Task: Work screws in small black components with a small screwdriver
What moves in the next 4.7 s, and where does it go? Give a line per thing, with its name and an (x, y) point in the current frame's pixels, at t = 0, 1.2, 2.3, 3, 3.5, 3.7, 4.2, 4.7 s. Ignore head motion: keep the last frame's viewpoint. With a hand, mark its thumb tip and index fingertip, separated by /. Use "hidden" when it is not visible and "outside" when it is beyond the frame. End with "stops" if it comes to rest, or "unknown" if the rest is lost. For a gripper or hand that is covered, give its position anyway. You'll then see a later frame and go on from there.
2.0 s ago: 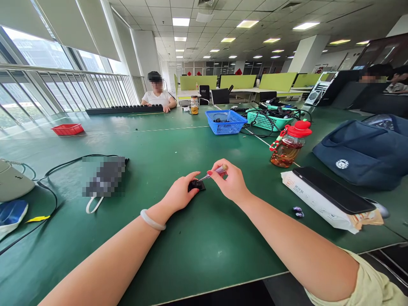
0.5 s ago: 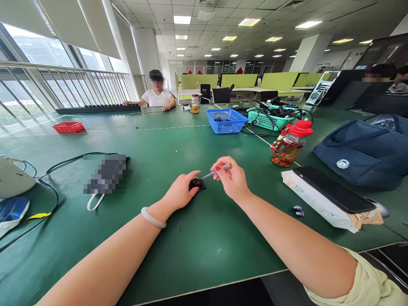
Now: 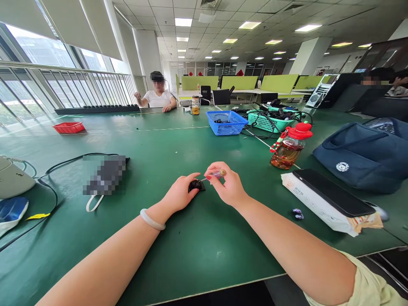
small screwdriver: (214, 175) (214, 171) (214, 174) (211, 184) (193, 219) (192, 222) (216, 176) (215, 172)
right hand: (207, 174)/(208, 173) (214, 162)/(219, 165) (210, 173)/(213, 163) (206, 185)/(204, 186) (189, 215)/(194, 220) (188, 221)/(193, 225) (210, 173)/(214, 175) (213, 168)/(218, 169)

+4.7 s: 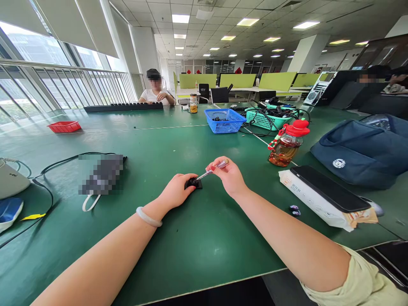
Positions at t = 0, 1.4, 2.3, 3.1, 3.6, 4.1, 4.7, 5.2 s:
small screwdriver: (212, 170) (207, 177) (192, 213) (212, 171) (215, 168) (215, 171) (215, 172) (213, 168)
right hand: (210, 166)/(215, 166) (201, 180)/(204, 178) (191, 214)/(193, 220) (208, 168)/(211, 164) (219, 164)/(223, 159) (220, 161)/(221, 162) (214, 161)/(215, 167) (216, 161)/(220, 161)

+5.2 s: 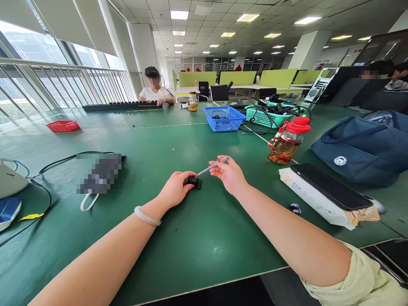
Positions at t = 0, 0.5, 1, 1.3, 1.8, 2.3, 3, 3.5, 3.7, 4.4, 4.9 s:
right hand: (214, 159)/(219, 159) (215, 163)/(218, 158) (215, 164)/(217, 159) (217, 164)/(219, 158) (216, 159)/(220, 151) (208, 164)/(212, 155) (202, 173)/(205, 169) (210, 164)/(211, 160) (205, 170)/(206, 169) (207, 169)/(207, 166) (209, 168)/(210, 165)

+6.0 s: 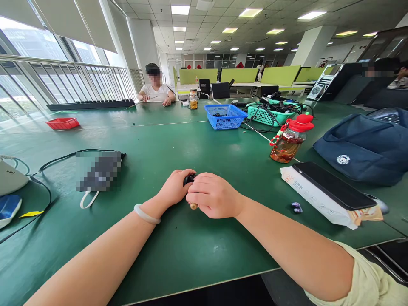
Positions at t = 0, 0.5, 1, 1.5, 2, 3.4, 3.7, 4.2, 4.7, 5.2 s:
small screwdriver: (194, 202) (185, 218) (207, 171) (192, 196) (208, 168) hidden hidden (206, 172) stops
left hand: (191, 190)/(197, 177) (190, 188)/(196, 174) (193, 183)/(196, 175) (190, 186)/(197, 176) (193, 183)/(196, 175) stops
right hand: (194, 198)/(188, 205) (186, 207)/(185, 214) (203, 172)/(203, 172) (191, 191)/(189, 197) (206, 167)/(206, 167) (199, 181)/(183, 177) (202, 182)/(182, 179) (199, 174)/(200, 167) (206, 173)/(199, 163) (203, 172)/(200, 164)

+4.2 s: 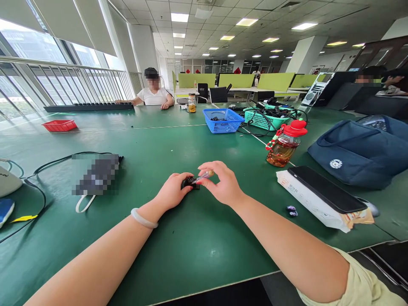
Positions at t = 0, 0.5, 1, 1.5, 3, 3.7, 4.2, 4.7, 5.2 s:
small screwdriver: (204, 176) (202, 175) (201, 175) (205, 173) (206, 175) (202, 182) (195, 203) (205, 176) (213, 168)
right hand: (197, 178)/(198, 171) (204, 177)/(197, 167) (201, 176)/(198, 168) (200, 173)/(205, 170) (203, 175)/(203, 173) (199, 183)/(197, 183) (197, 194)/(187, 205) (200, 177)/(203, 177) (209, 165)/(214, 165)

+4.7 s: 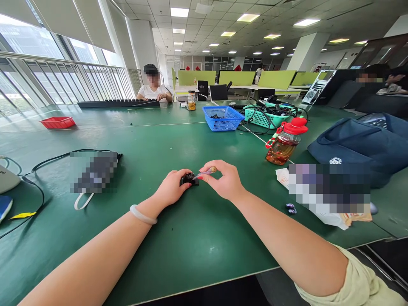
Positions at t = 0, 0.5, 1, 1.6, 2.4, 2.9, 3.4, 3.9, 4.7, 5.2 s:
small screwdriver: (205, 173) (212, 166) (212, 164) (211, 166) (211, 168) (212, 168) (210, 170) (214, 166) (213, 163) (207, 167)
small black insert with metal prongs: hidden hidden hidden hidden hidden hidden (190, 183) (186, 208) stops
right hand: (199, 174)/(203, 174) (209, 162)/(213, 162) (212, 158)/(219, 159) (212, 160)/(220, 160) (215, 163)/(219, 161) (217, 165)/(220, 161) (216, 165)/(221, 162) (219, 157)/(224, 154) (212, 164)/(215, 149) (207, 167)/(205, 157)

